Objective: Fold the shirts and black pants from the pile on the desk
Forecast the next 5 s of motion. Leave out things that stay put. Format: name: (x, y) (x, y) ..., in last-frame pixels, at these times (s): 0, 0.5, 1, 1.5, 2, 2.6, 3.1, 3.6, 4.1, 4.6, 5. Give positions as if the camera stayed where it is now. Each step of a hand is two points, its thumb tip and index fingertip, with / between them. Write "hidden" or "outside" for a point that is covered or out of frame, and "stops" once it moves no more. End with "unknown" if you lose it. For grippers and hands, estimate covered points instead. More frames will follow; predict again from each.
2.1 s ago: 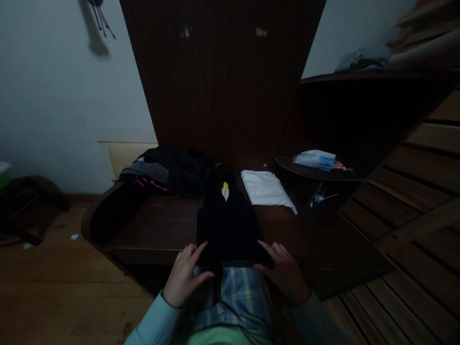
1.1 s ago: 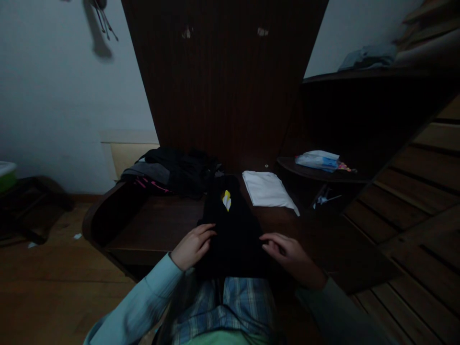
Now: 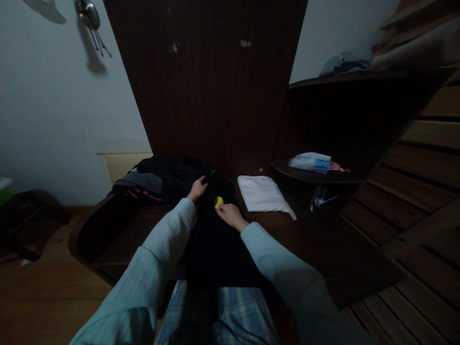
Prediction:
black T-shirt with white lettering: (220, 238) (219, 238) (220, 238) (223, 238) (223, 238) (224, 238) (224, 238) (225, 238) (224, 241) (226, 241) (227, 264)
left hand: (207, 184)/(207, 177) (199, 188)/(201, 181) (201, 209)/(199, 213) (200, 210)/(197, 214) (200, 209)/(197, 213) (206, 234)/(208, 226) (207, 240)/(202, 235) (206, 229)/(200, 234) (197, 274)/(204, 242) (189, 275)/(208, 257) (192, 315)/(205, 307)
right hand: (217, 210)/(219, 214) (219, 205)/(219, 211) (216, 195)/(213, 192) (228, 205)/(228, 207) (238, 227)/(244, 227) (242, 237)/(249, 235) (242, 232)/(246, 231) (246, 230)/(259, 233) (261, 271)/(252, 243) (269, 270)/(250, 258) (287, 308)/(268, 287)

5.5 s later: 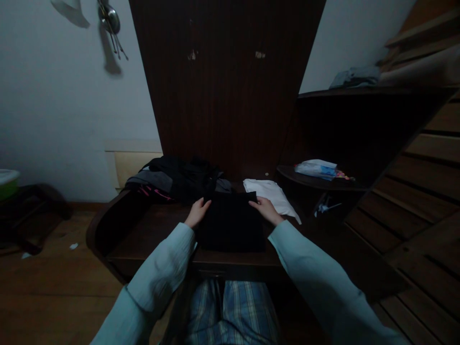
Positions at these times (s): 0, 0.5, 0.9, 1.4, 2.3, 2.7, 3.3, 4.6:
left hand: (211, 201)/(211, 202) (206, 202)/(207, 206) (206, 195)/(206, 199) (201, 196)/(200, 201) (201, 235)/(201, 239) (205, 237)/(206, 239) (204, 235)/(201, 239) (203, 226)/(199, 238)
right hand: (247, 201)/(248, 204) (247, 203)/(249, 204) (249, 199)/(250, 202) (254, 196)/(257, 197) (260, 233)/(263, 238) (261, 237)/(257, 233) (259, 236)/(264, 238) (258, 226)/(263, 235)

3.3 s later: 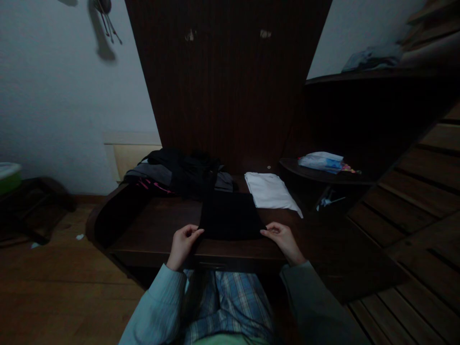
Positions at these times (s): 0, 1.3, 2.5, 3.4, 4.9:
left hand: (204, 230)/(201, 233) (203, 220)/(199, 232) (202, 212)/(202, 217) (202, 216)/(200, 215) (199, 232)/(194, 225)
right hand: (261, 231)/(266, 232) (259, 221)/(264, 229) (254, 218)/(250, 213) (254, 215)/(251, 212) (258, 234)/(261, 232)

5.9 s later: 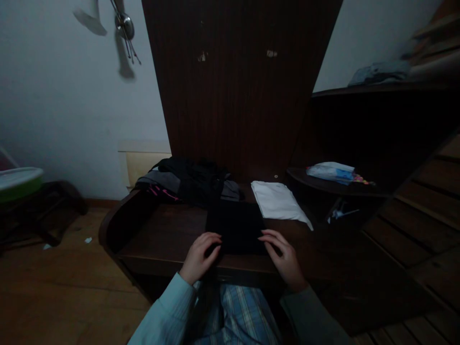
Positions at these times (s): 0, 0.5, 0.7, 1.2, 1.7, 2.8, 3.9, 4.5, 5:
black T-shirt with white lettering: (235, 227) (237, 238) (239, 255) (236, 250) (238, 242) (226, 244) (231, 247) stops
left hand: (218, 248)/(222, 244) (222, 273)/(219, 240) (207, 288)/(217, 259) (206, 266)/(213, 256) (206, 206)/(209, 203) (210, 215)/(222, 216) (194, 241)/(202, 244) (213, 215)/(210, 211) (211, 212)/(207, 212)
right hand: (266, 242)/(259, 241) (255, 280)/(247, 245) (273, 293)/(255, 266) (278, 271)/(260, 259) (270, 210)/(264, 213) (227, 338)/(209, 318) (259, 241)/(264, 245) (250, 214)/(253, 216) (249, 214)/(249, 212)

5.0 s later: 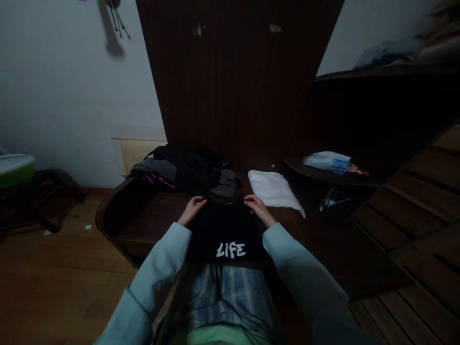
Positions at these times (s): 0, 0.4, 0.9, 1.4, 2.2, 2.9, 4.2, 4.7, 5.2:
left hand: (207, 200)/(203, 199) (207, 204)/(202, 199) (205, 203)/(204, 193) (201, 201)/(204, 193) (199, 216)/(194, 206) (202, 228)/(196, 216) (200, 248)/(198, 224) (198, 238)/(193, 226) (193, 252)/(190, 230)
right hand: (244, 202)/(244, 200) (242, 206)/(242, 201) (244, 205)/(240, 199) (247, 201)/(243, 195) (248, 214)/(249, 209) (247, 227)/(248, 214) (254, 241)/(251, 225) (250, 238)/(249, 222) (256, 248)/(252, 228)

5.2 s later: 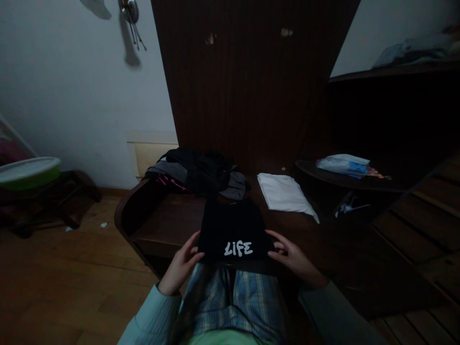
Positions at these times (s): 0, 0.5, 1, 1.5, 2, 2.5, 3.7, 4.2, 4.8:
left hand: (204, 254)/(200, 232) (205, 250)/(199, 234) (200, 243)/(196, 234) (204, 231)/(202, 224) (203, 233)/(199, 229) (208, 220)/(206, 214) (210, 205)/(209, 197) (210, 207)/(211, 195) (206, 206)/(205, 197)
right hand: (267, 254)/(263, 233) (268, 248)/(268, 233) (269, 242)/(270, 231) (265, 231)/(265, 224) (266, 234)/(272, 232) (260, 221)/(260, 218) (255, 210)/(258, 204) (256, 208)/(252, 201) (255, 209)/(255, 196)

